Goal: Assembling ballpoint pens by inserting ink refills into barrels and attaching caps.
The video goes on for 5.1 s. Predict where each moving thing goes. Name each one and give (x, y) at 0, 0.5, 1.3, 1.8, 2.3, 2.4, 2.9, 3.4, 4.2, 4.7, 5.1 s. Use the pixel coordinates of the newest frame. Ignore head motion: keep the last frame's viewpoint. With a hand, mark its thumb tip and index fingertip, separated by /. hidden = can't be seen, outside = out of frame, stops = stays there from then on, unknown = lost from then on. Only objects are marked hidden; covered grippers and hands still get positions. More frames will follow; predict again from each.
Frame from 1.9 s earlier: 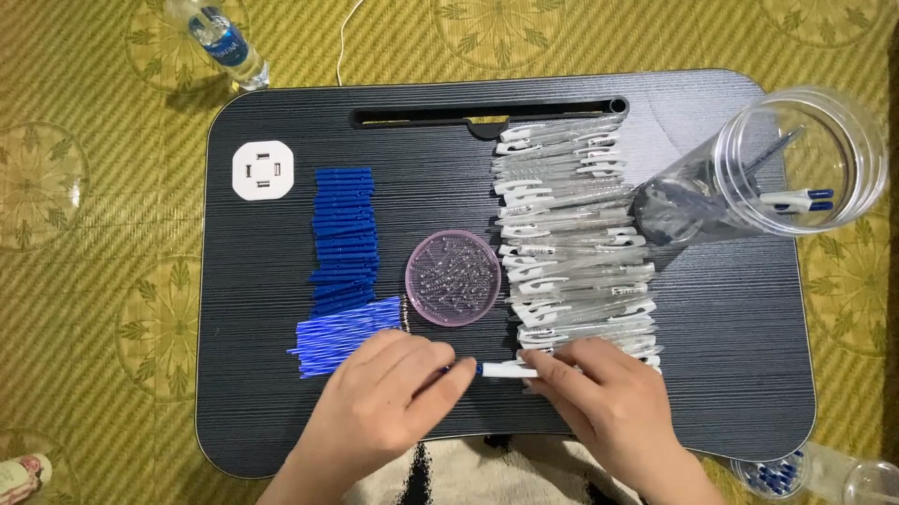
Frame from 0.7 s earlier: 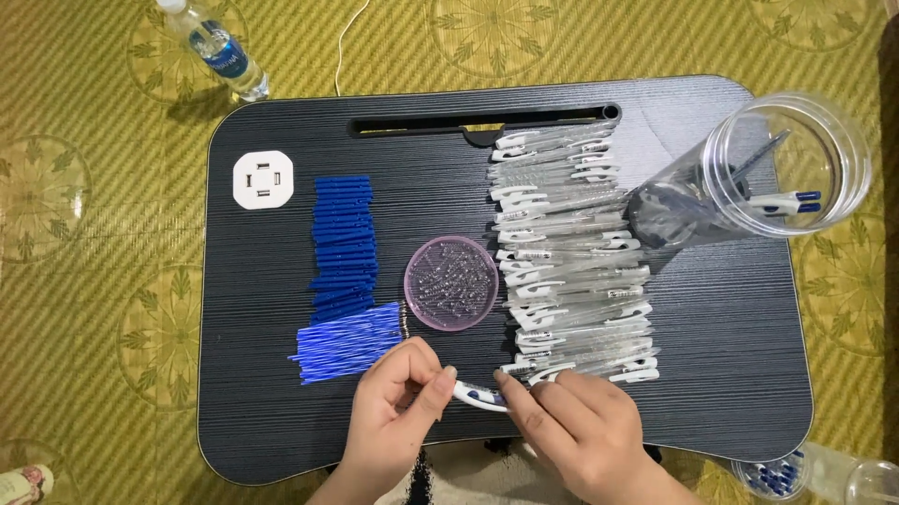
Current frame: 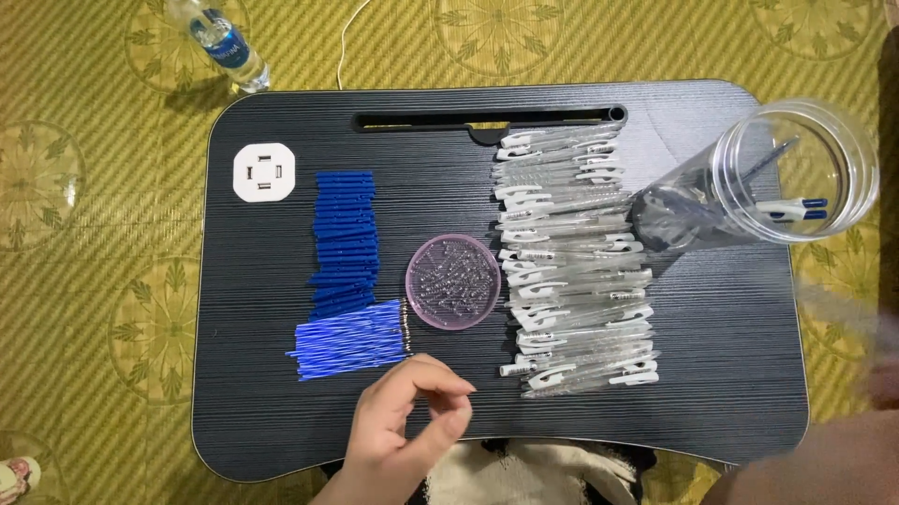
white and clear pen with blue plunger: (850, 317) (716, 213) hidden hidden hidden hidden hidden hidden hidden hidden hidden
clear pen barrel with white clip: hidden (577, 299) (576, 296) (577, 302) (570, 310) (571, 311) (566, 323) stops
left hand: (465, 415)/(466, 396) (416, 383)/(424, 378) (446, 303)/(448, 283) (449, 289)/(450, 278) (448, 298)/(453, 284) (450, 297)/(453, 285) (454, 296)/(459, 282) (453, 296)/(458, 282) (451, 297)/(457, 274) (456, 303)/(458, 286) (456, 309)/(459, 292)
right hand: (860, 382)/(820, 350) (777, 233)/(826, 203) (586, 305)/(587, 289) (593, 317)/(588, 299) (576, 323)/(580, 306) (576, 322)/(582, 308) (562, 333)/(568, 319) stops

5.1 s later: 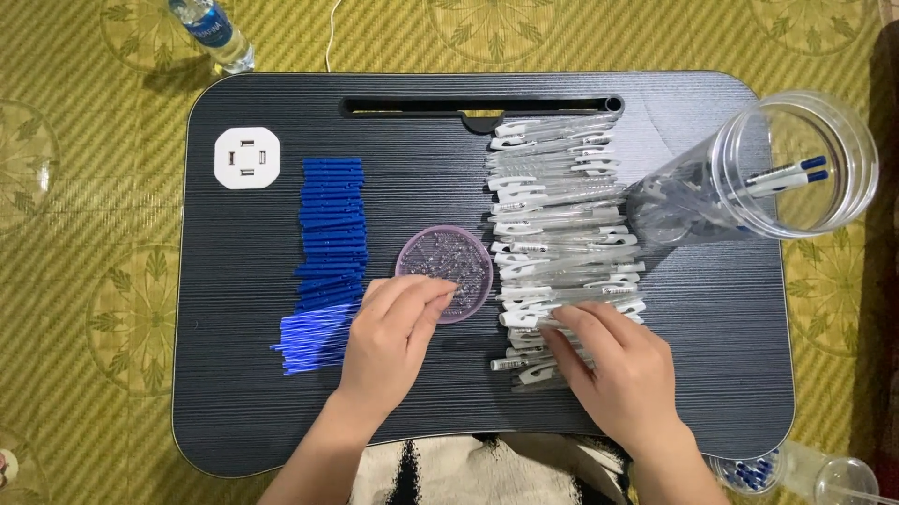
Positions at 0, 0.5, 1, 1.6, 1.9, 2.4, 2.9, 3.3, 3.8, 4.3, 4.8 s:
clear pen barrel with white clip: (556, 317) (556, 319) (556, 319) (549, 325) (552, 321) (559, 331) (605, 334) (620, 334) (609, 332) (605, 334) (580, 337)
small metal spring: (457, 290) (452, 288) (453, 287) (484, 320) (486, 320) hidden hidden hidden hidden hidden hidden
left hand: (446, 304)/(449, 286) (444, 301)/(449, 280) (445, 298)/(442, 285) (473, 328)/(476, 308) (472, 325)/(471, 308) (465, 342)/(461, 295) (433, 335)/(427, 318) (438, 324)/(435, 318) (347, 338)/(336, 324) (350, 340)/(346, 332) (345, 333)/(340, 318)
right hand: (552, 329)/(558, 312) (550, 332)/(556, 315) (551, 331)/(557, 316) (541, 337)/(548, 317) (544, 329)/(552, 316) (546, 338)/(556, 301) (590, 348)/(606, 325) (605, 342)/(624, 325) (598, 341)/(614, 321) (591, 343)/(608, 324) (567, 346)/(580, 323)

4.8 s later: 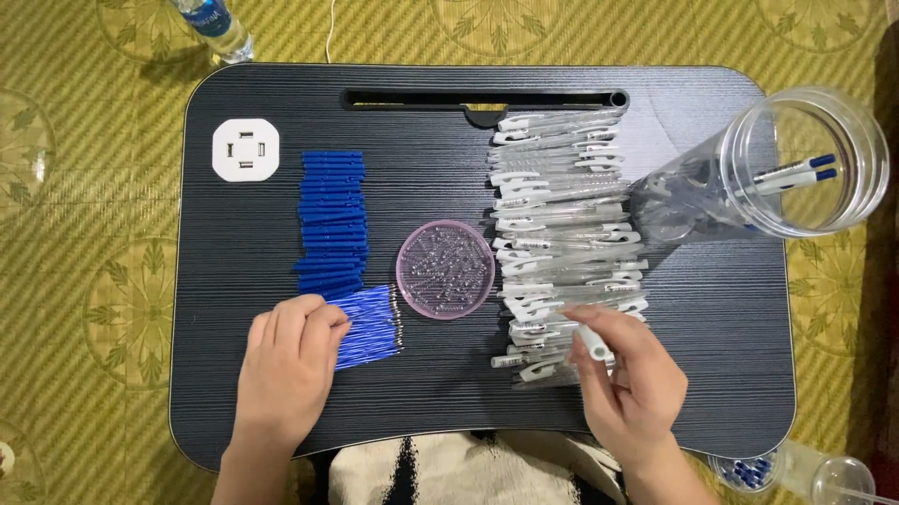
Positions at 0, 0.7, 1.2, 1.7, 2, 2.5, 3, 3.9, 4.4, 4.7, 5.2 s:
clear pen barrel with white clip: (584, 334) (527, 329) (537, 329) (519, 354) (574, 347) (569, 345) (526, 342) (491, 392) (489, 420) (493, 395) (810, 357)
blue striped ink refill: (351, 327) (431, 360) (434, 358) (508, 363) hidden hidden hidden hidden hidden hidden hidden
dark blue pen plunger: hidden hidden hidden hidden (324, 295) (329, 294) (414, 355) (416, 410) (447, 420) (454, 392) (875, 371)
left hand: (346, 329)/(340, 314) (413, 384)/(425, 357) (407, 383)/(424, 355) (467, 487)/(465, 447) (327, 317)/(309, 296) (329, 308)/(324, 295) (402, 366)/(405, 354) (401, 424)/(430, 398) (445, 430)/(447, 413) (447, 398)/(445, 386) (434, 390)/(440, 377)
right hand: (571, 343)/(584, 320) (530, 339)/(525, 315) (541, 338)/(537, 314) (517, 365)/(515, 339) (565, 349)/(577, 329) (564, 347)/(569, 327) (520, 352)/(520, 329) (492, 401)/(476, 372) (486, 420)/(468, 425) (486, 405)/(476, 380) (829, 379)/(827, 335)

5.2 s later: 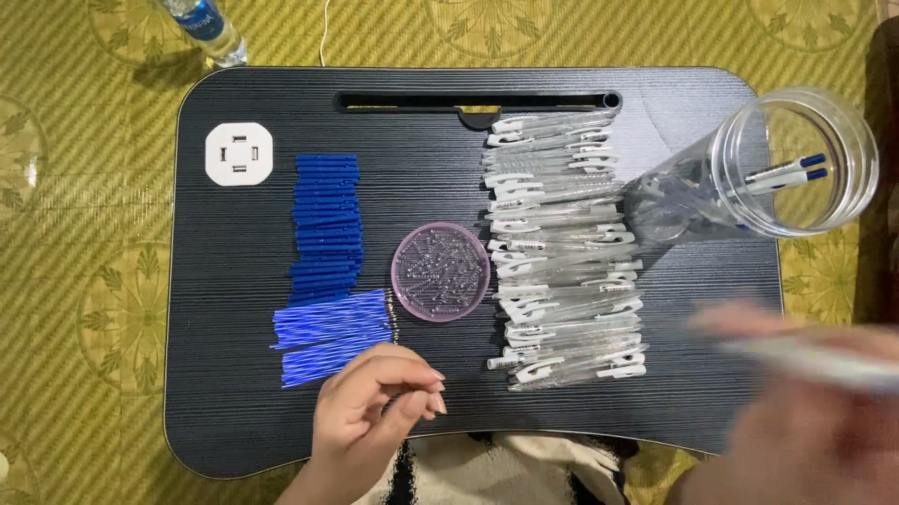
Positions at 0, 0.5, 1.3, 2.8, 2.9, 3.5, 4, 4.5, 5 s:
clear pen barrel with white clip: (801, 359) (722, 216) stops
dark blue pen plunger: (864, 373) (780, 221) stops
clear pen barrel with white clip: (566, 368) (566, 368) (572, 384) (565, 386) (566, 387) (563, 382) stops
left hand: (428, 395)/(434, 381) (416, 384)/(426, 381) (417, 370)/(425, 370) (458, 305)/(454, 300) (456, 306)/(453, 284) (456, 309)/(454, 307) (454, 314)/(451, 307) (447, 312)/(452, 299) (446, 312)/(451, 304)
right hand: (819, 381)/(817, 337) (839, 265)/(867, 260) (562, 400)/(560, 378) (550, 399)/(546, 381) stops

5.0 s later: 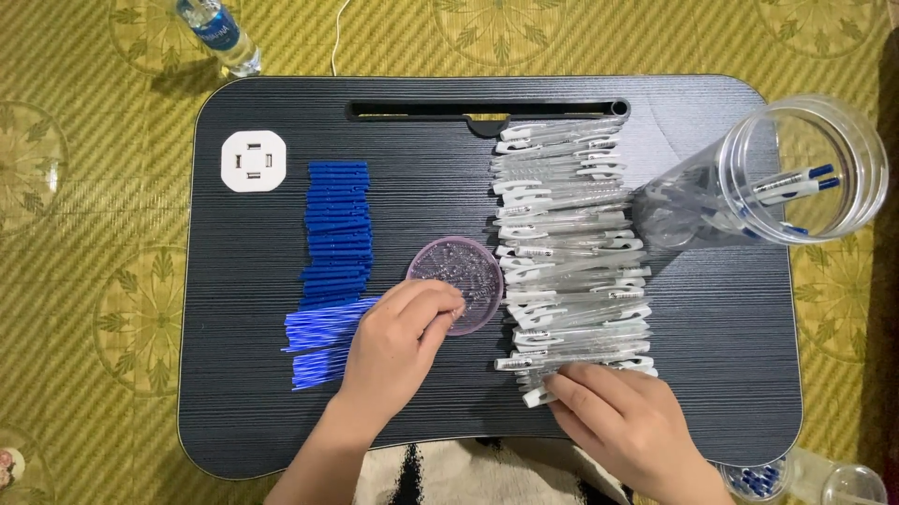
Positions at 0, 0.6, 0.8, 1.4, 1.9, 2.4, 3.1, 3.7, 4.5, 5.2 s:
clear pen barrel with white clip: (570, 386) (570, 385) (571, 385) (571, 382) (544, 391) (544, 388) (572, 385) (573, 383) (519, 378) (510, 411)
small metal spring: (461, 307) (465, 301) (467, 305) (466, 305) (509, 363) hidden hidden hidden hidden hidden
blue striped ink refill: hidden hidden hidden hidden hidden hidden (346, 338) (350, 348) (386, 379) hidden
left hand: (454, 317)/(459, 309) (456, 313)/(467, 294) (456, 315)/(465, 303) (462, 314)/(464, 294) (504, 357)/(500, 347) (523, 423)/(526, 377) (287, 358)/(275, 344) (293, 366)/(287, 364) (313, 376)/(298, 376) (382, 435)/(384, 389)
right hand: (558, 405)/(553, 382) (558, 401)/(552, 382) (556, 401)/(553, 381) (558, 397)/(552, 377) (526, 398)/(520, 360) (533, 404)/(533, 372) (566, 398)/(570, 371) (565, 397)/(568, 371) (496, 389)/(498, 360) (498, 432)/(509, 402)

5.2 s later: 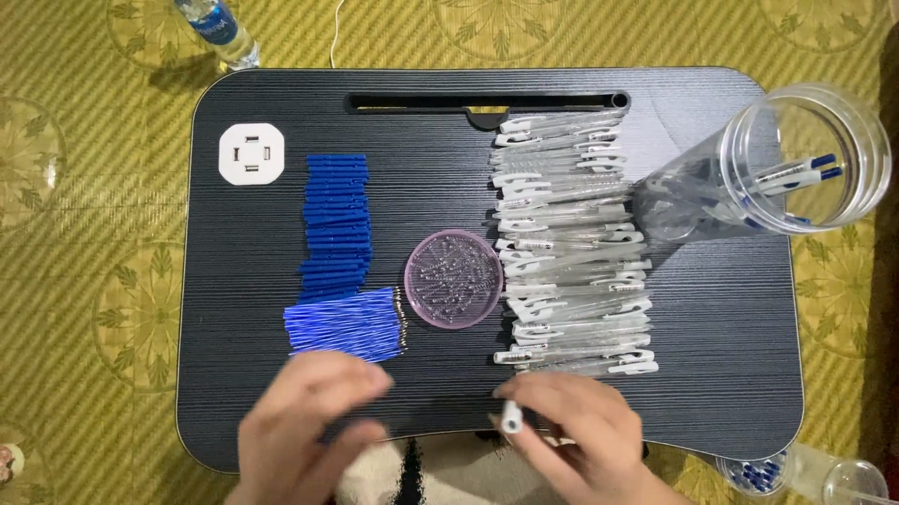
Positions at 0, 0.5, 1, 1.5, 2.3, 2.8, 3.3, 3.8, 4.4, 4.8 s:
clear pen barrel with white clip: (511, 407) (546, 386) (550, 378) (552, 372) (518, 398) (522, 403) hidden hidden hidden hidden
dark blue pen plunger: (332, 292) (332, 292) (336, 293) (433, 369) (466, 406) (472, 410) hidden hidden hidden hidden
clear pen barrel with white clip: (593, 370) (593, 370) (593, 370) (593, 370) (593, 370) (593, 370) (593, 370) (588, 372) (583, 393) (579, 394)
left hand: (382, 431)/(384, 385) (323, 296)/(316, 277) (323, 307)/(314, 296) (407, 380)/(403, 363) (468, 419)/(455, 405) (492, 429)/(473, 409) (456, 409)/(458, 396) (453, 405)/(457, 393) (451, 339)/(448, 328) (458, 294)/(451, 281)
right hand: (499, 429)/(510, 398) (533, 404)/(542, 376) (543, 395)/(548, 366) (529, 389)/(538, 355) (496, 416)/(494, 387) (494, 408)/(494, 379) unknown

